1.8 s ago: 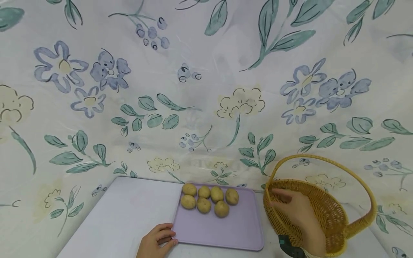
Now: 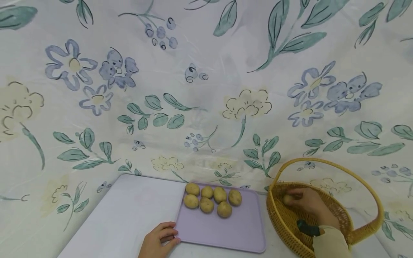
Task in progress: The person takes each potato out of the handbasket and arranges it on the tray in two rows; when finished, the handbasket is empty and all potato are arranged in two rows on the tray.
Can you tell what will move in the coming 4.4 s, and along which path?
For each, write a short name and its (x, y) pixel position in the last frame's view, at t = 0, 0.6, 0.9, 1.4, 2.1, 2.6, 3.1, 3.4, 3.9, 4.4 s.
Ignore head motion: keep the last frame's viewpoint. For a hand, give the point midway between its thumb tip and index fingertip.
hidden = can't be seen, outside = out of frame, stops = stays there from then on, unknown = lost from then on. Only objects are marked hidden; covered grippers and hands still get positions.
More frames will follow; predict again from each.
small yellow potato: (289, 199) (289, 200) (289, 201) (294, 194) (277, 194) (262, 201) (252, 204) (248, 206) (241, 210) (239, 212)
right hand: (282, 198) (282, 199) (282, 200) (286, 194) (270, 192) (255, 201) (245, 205) (240, 206) (234, 211) (231, 211)

